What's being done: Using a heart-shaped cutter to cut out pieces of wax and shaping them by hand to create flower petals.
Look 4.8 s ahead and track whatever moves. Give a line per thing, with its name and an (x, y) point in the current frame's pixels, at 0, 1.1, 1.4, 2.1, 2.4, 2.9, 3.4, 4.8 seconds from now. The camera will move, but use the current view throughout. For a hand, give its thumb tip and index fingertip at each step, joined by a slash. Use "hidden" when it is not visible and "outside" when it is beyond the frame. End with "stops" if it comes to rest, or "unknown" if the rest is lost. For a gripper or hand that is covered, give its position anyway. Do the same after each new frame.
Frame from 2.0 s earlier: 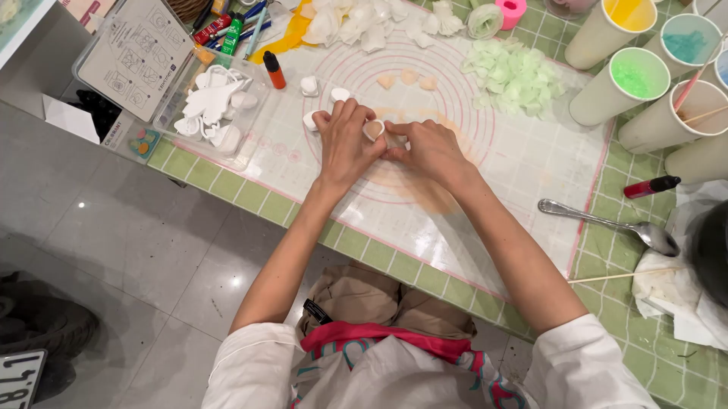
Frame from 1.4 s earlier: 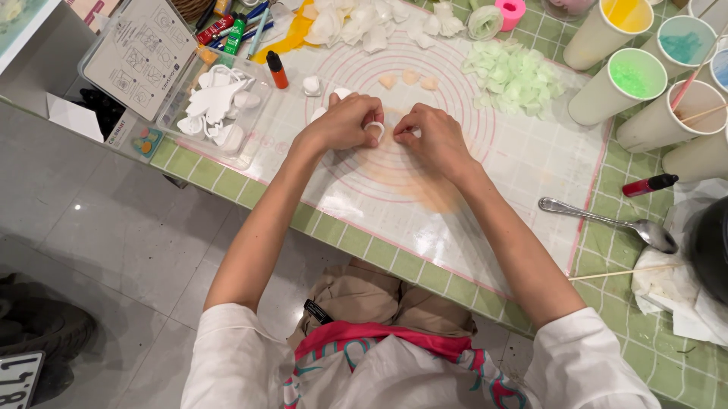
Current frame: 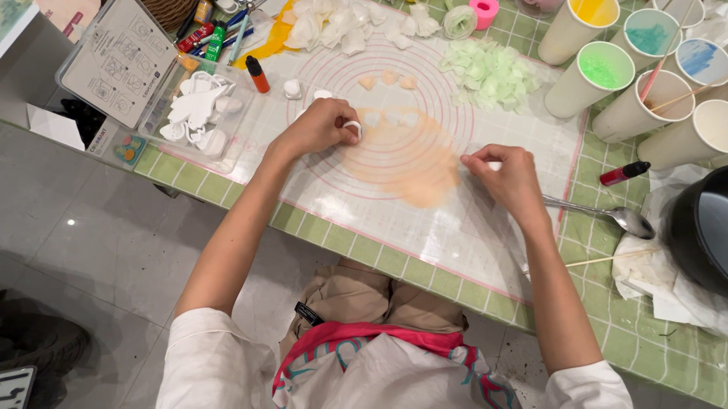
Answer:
white heart-shaped cutter: (353, 131) (448, 143) (446, 148) (428, 156) (425, 157) (399, 157) (320, 163) (330, 162)
white petal mold bottom half: (493, 166) (484, 166) (483, 169) (470, 174) (469, 172) (447, 169) (424, 170) (423, 164)
peach wax petal: (351, 132) (447, 146) (445, 149) (428, 157) (425, 158) (409, 167) (393, 148) (424, 164)
left hand: (354, 142)/(356, 130) (448, 143)/(452, 138) (446, 148)/(449, 143) (431, 156)/(435, 152) (426, 158)/(428, 151) (393, 154)/(401, 145) (304, 153)/(315, 137) (420, 158)/(414, 157)
right hand: (469, 161)/(473, 164) (453, 155)/(454, 134) (452, 159)/(454, 139) (436, 165)/(437, 148) (439, 164)/(435, 155) (421, 160)/(415, 165) (409, 153)/(399, 160) (440, 155)/(418, 149)

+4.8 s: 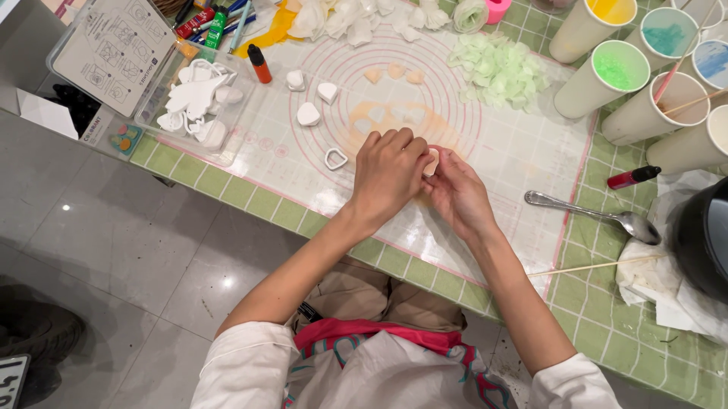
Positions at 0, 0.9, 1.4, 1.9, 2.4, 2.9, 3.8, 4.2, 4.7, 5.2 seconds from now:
white petal mold top half: (308, 114) (308, 114) (311, 111) (318, 111) (439, 156) (445, 156) (452, 164) (450, 163) (451, 162) (448, 151)
white petal mold bottom half: (430, 162) (418, 163) (426, 151) (428, 153) (439, 163) (447, 157) (452, 160) (451, 159) (451, 158) (453, 149)
left hand: (428, 157)/(422, 155) (412, 155)/(407, 151) (313, 113)/(313, 103) (325, 128)/(316, 101) (422, 169)/(451, 141) (432, 179)/(459, 138) (449, 156)/(457, 148) (448, 155)/(456, 149) (445, 154)/(455, 149) (442, 144)/(435, 121)
right hand: (448, 153)/(425, 146) (425, 166)/(413, 145) (433, 159)/(424, 137) (450, 147)/(425, 134) (463, 145)/(445, 158) (453, 155)/(439, 139) (455, 168)/(450, 151) (453, 165)/(449, 150) (452, 165)/(449, 151) (457, 160)/(450, 132)

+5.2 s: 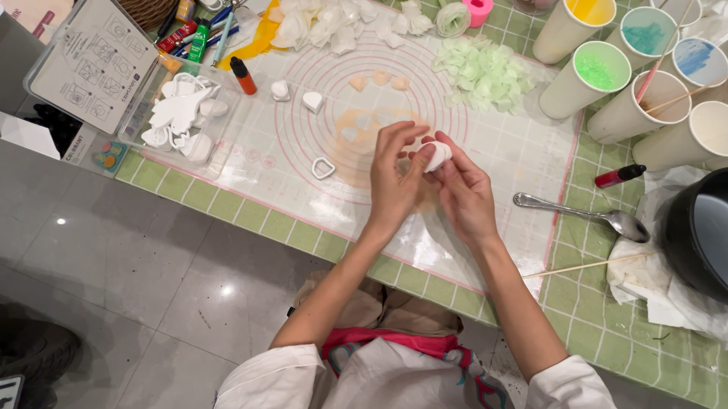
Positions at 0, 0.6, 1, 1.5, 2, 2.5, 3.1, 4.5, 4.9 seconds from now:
white petal mold top half: (436, 156) (299, 135) (293, 138) stops
white petal mold bottom half: (442, 152) (434, 161) (432, 166) (434, 165) (458, 186) (456, 190) (461, 186) (467, 185) (466, 181)
peach wax petal: hidden (434, 160) (430, 165) (433, 165) (422, 158) (417, 169) (426, 164) (342, 89) (342, 89)
left hand: (430, 148)/(423, 125) (294, 123)/(293, 124) (414, 158)/(418, 141) (425, 166)/(428, 156) (413, 148)/(417, 130) (415, 154)/(421, 124) (420, 155)/(424, 125) (304, 106)/(302, 96) (335, 171)/(308, 155)
right hand: (446, 163)/(439, 136) (457, 160)/(430, 147) (448, 164)/(429, 157) (446, 162)/(426, 154) (429, 173)/(440, 160) (423, 178)/(429, 164) (428, 172)/(437, 158) (441, 163)/(439, 153) (440, 159)/(438, 153)

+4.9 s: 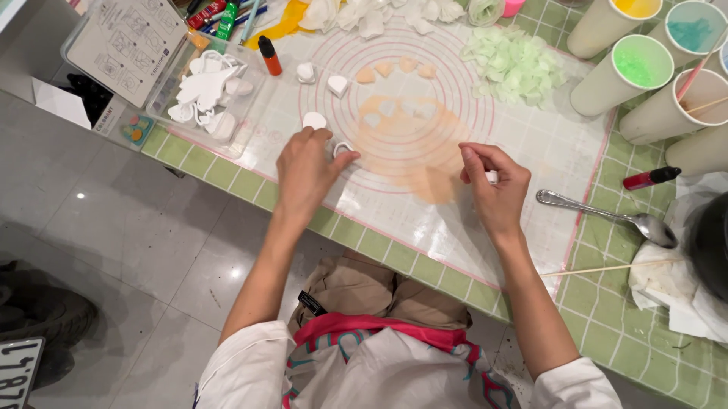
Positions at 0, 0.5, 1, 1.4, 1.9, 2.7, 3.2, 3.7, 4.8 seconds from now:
white heart-shaped cutter: (342, 151) (373, 138) (366, 139) (367, 142) (368, 143) (373, 138) (376, 137) (368, 139) (365, 146)
white petal mold bottom half: (491, 177) (458, 168) (420, 162) (409, 150) hidden hidden hidden hidden hidden
left hand: (356, 159)/(330, 141) (377, 154)/(374, 126) (373, 154)/(368, 128) (372, 156)/(368, 123) (362, 149)/(361, 130) (368, 147)/(368, 140) (369, 148)/(368, 133) (377, 155)/(358, 124) (366, 163)/(364, 149)
right hand: (465, 153)/(463, 146) (434, 157)/(430, 146) (390, 161)/(396, 140) (381, 152)/(382, 128) (374, 159)/(377, 135) (371, 154)/(377, 148) (373, 151)/(377, 138) (374, 170)/(383, 127) (379, 179)/(388, 141)

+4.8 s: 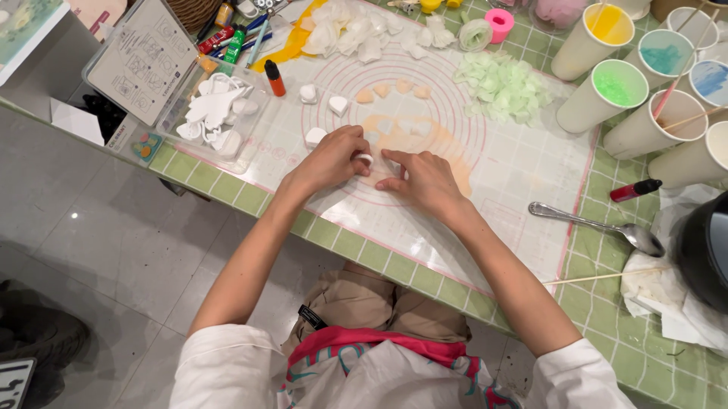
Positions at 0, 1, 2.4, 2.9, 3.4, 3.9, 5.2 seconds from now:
white heart-shaped cutter: (363, 158) (357, 142) (403, 181) (331, 174) (327, 159) stops
white petal mold bottom half: hidden hidden (443, 195) (429, 187) (426, 188) (416, 181) (417, 173)
peach wax petal: (363, 160) (356, 146) (407, 182) (402, 160) (401, 152) (416, 178) (417, 172)
left hand: (364, 174)/(362, 161) (361, 152)/(362, 146) (403, 180)/(403, 171) (323, 161)/(331, 148) (395, 155)/(394, 153) (417, 175)/(406, 175) (417, 167)/(406, 164)
right hand: (377, 189)/(385, 154) (375, 189)/(383, 157) (420, 182)/(414, 188) (416, 165)/(407, 169) (436, 159)/(411, 154) (434, 167)/(411, 168) (421, 178)/(411, 158)

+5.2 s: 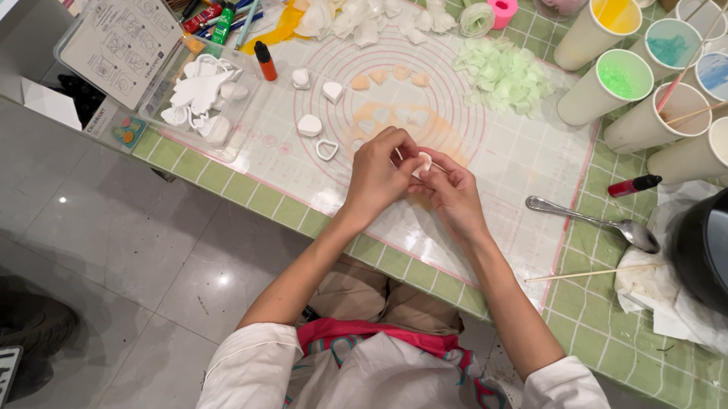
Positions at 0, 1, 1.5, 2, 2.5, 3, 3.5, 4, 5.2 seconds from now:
white petal mold top half: (309, 125) (428, 146) (441, 156) (446, 157) (448, 164) (448, 168) (451, 164) (449, 153) (433, 155)
white petal mold bottom half: (422, 165) (437, 159) (444, 159) (450, 151) (448, 158) (447, 162) (450, 158) (460, 149) (464, 158)
peach wax petal: (422, 164) hidden hidden hidden hidden hidden hidden hidden (465, 154)
left hand: (423, 160)/(411, 156) (430, 159)/(427, 128) (448, 168)/(440, 141) (446, 178)/(439, 147) (448, 172)/(448, 147) (445, 168)/(447, 157) (445, 163)/(448, 153) (448, 149)/(451, 135) (457, 158)/(462, 142)
right hand: (425, 171)/(416, 149) (458, 151)/(437, 140) (464, 150)/(442, 141) (456, 157)/(447, 138) (452, 166)/(448, 153) (454, 168)/(448, 159) (455, 164)/(449, 152) (467, 157)/(458, 135) (479, 155)/(456, 144)

